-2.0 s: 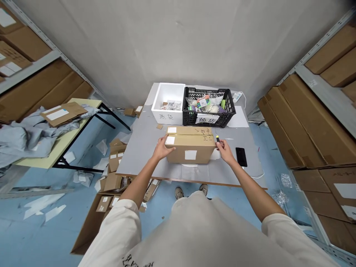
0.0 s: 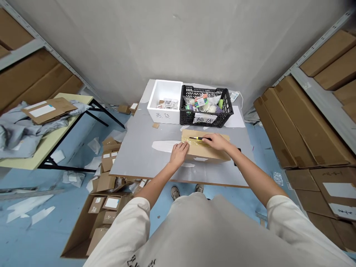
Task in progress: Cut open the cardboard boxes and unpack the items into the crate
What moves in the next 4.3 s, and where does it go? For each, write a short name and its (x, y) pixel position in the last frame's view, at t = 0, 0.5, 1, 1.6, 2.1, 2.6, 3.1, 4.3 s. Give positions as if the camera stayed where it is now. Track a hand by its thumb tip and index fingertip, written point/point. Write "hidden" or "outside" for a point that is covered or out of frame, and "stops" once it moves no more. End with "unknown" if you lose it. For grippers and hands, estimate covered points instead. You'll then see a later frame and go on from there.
black and yellow utility knife: (200, 139) (192, 139) (193, 140) (200, 141) (210, 142) (228, 144) (249, 146) (251, 152)
left hand: (185, 151)/(191, 144) (185, 150)/(190, 144) (185, 150)/(190, 144) (185, 150)/(190, 144) (185, 151)/(190, 144) (185, 151)/(191, 143) (190, 149)/(194, 142) (222, 159)/(223, 146)
right hand: (204, 139)/(201, 140) (193, 140)/(194, 141) (194, 141)/(195, 143) (201, 142)/(203, 145) (211, 143)/(212, 145) (228, 146)/(229, 147) (252, 148)/(253, 151) (247, 150)/(246, 153)

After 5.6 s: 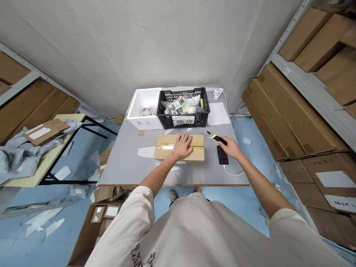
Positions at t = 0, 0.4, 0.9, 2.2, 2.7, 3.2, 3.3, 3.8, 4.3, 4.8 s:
taped cardboard box: (179, 148) (179, 150) (174, 150) (169, 148) (168, 148) (168, 147) (169, 148) stops
black and yellow utility knife: (219, 139) (188, 136) (186, 149) (202, 144) (207, 154) (202, 148) (201, 147) (212, 141) (211, 153) (210, 154)
left hand: (193, 147)/(192, 137) (179, 162)/(175, 148) (165, 146)/(166, 140) (173, 158)/(181, 144) (177, 157)/(180, 143) (178, 145)/(180, 135) (179, 144)/(181, 135) (180, 145)/(181, 135) (178, 148)/(180, 140) (163, 155)/(164, 148)
right hand: (219, 142)/(218, 136) (191, 139)/(189, 135) (188, 151)/(187, 148) (201, 143)/(205, 146) (205, 150)/(207, 155) (204, 151)/(201, 147) (203, 151)/(200, 146) (212, 144)/(211, 138) (211, 157)/(213, 155) (212, 158)/(214, 156)

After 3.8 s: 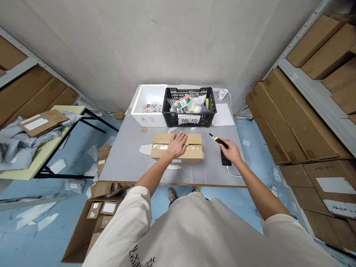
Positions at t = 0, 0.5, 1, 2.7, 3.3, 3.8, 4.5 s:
black and yellow utility knife: (220, 142) (215, 154) (214, 154) (214, 162) stops
left hand: (187, 145)/(188, 134) (185, 147)/(187, 139) (170, 153)/(171, 147) (149, 153)/(152, 151) (158, 168)/(167, 158) (155, 163)/(152, 143) (156, 157)/(161, 135)
right hand: (220, 145)/(218, 139) (215, 158)/(217, 156) (215, 159)/(217, 157) (190, 138)/(190, 131) (184, 143)/(190, 130) (192, 138)/(191, 129) (208, 142)/(208, 140)

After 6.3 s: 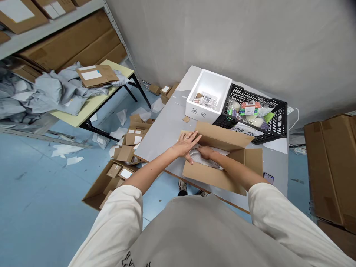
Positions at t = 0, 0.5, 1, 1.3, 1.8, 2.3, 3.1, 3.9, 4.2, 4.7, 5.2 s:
taped cardboard box: (218, 157) (217, 158) (216, 158) (217, 159) (226, 160) (224, 159) (207, 148) (176, 129) (173, 127) stops
white plastic packet: hidden (206, 157) (260, 150) (294, 156) (244, 179) (241, 180) (241, 180) (241, 180) (241, 180) (242, 179) (234, 173)
translucent white wrapping sheet: (205, 157) (206, 156) (285, 143) (330, 144) (250, 171) (246, 165) (246, 165) (246, 165) (246, 165) (245, 165) (241, 163)
left hand: (195, 163)/(201, 136) (195, 164)/(201, 136) (195, 165)/(203, 138) (196, 164)/(204, 140) (206, 166)/(216, 149) (194, 179)/(192, 150) (187, 150)/(182, 134) (160, 134)/(157, 124) (195, 139)/(195, 127) (241, 167)/(243, 158) (239, 179)/(236, 171)
right hand: (202, 155)/(197, 152) (216, 154)/(211, 153) (293, 146)/(298, 134) (338, 150)/(347, 142) (260, 175)/(261, 170) (262, 173)/(270, 159) (236, 166)/(242, 150) (197, 141)/(200, 129) (218, 147)/(218, 139) (255, 175)/(254, 169) (244, 180)/(249, 172)

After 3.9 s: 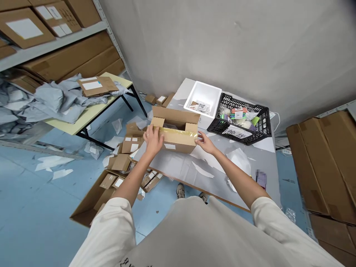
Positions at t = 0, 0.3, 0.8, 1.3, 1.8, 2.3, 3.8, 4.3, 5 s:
white plastic packet: (236, 178) (236, 178) (238, 178) (231, 173) (216, 168) (215, 165) (221, 170) (222, 171) (224, 169)
translucent white wrapping sheet: (239, 163) (239, 163) (239, 164) (236, 163) (225, 158) (237, 169) (245, 168) stops
left hand: (163, 136)/(159, 127) (195, 137)/(194, 127) (235, 162)/(236, 154) (235, 176)/(232, 169) (220, 171)/(217, 164) (218, 171)/(216, 164) (217, 167)/(217, 163) (220, 171)/(223, 163) (220, 168)/(225, 166)
right hand: (196, 141)/(198, 131) (215, 146)/(214, 139) (248, 170)/(247, 165) (240, 178)/(243, 170) (231, 172)/(230, 164) (244, 175)/(248, 169) (235, 173)/(234, 170) (230, 177)/(232, 166) (236, 177)/(233, 171)

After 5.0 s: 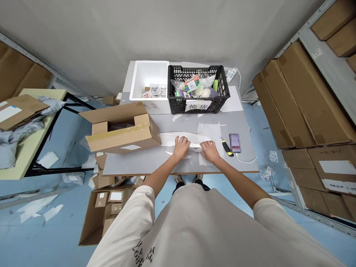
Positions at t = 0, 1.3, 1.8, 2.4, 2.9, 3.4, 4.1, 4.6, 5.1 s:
white plastic packet: (195, 147) (207, 92) stops
translucent white wrapping sheet: (210, 138) (210, 138) (210, 138) (211, 142) (206, 136) (175, 118) (113, 126) (107, 128) (109, 127)
left hand: (187, 149)/(191, 145) (203, 108)/(205, 97) (207, 127)/(208, 119) (204, 145)/(205, 142) (196, 125)/(197, 124) (160, 113)/(167, 109) (108, 127)/(113, 125) (95, 124)/(100, 121) (98, 143)/(90, 135)
right hand: (203, 152)/(200, 147) (217, 101)/(218, 89) (219, 126)/(216, 124) (215, 144)/(212, 142) (212, 126)/(209, 126) (185, 109)/(179, 111) (117, 123)/(116, 120) (114, 131)/(115, 128) (139, 130)/(135, 119)

